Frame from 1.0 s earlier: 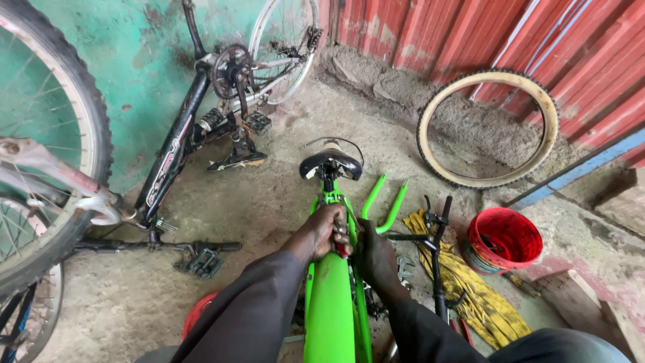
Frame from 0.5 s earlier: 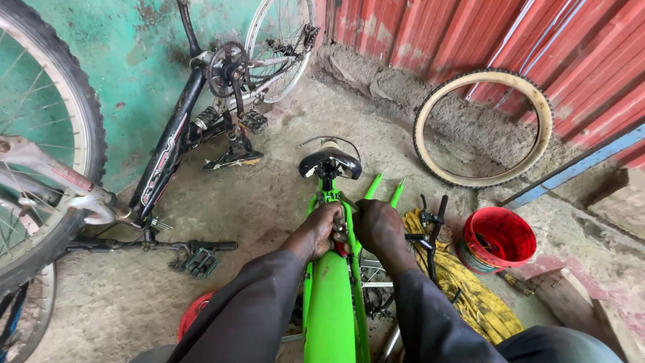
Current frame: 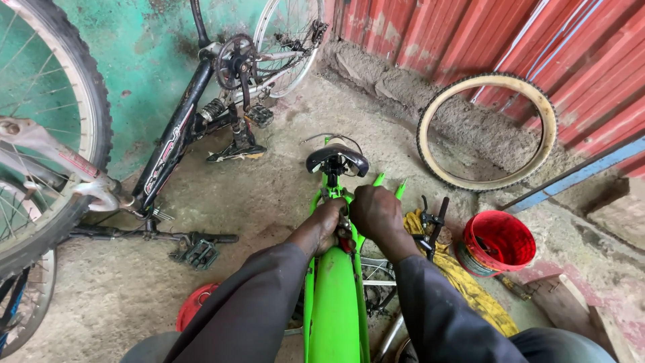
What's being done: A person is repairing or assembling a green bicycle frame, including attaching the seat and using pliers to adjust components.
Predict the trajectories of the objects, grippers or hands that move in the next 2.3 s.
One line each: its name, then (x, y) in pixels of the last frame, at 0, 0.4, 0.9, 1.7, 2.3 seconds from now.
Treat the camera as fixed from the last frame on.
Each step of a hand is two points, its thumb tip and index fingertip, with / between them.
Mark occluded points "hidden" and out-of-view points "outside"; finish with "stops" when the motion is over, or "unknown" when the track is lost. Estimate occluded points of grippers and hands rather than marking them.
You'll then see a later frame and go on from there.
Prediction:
small metal wrench: (349, 197) hidden hidden (434, 149) (360, 205)
right hand: (366, 205)/(363, 204) (359, 197)/(363, 200) (354, 243)/(361, 216) (433, 173)/(426, 172) (377, 213)/(367, 208)

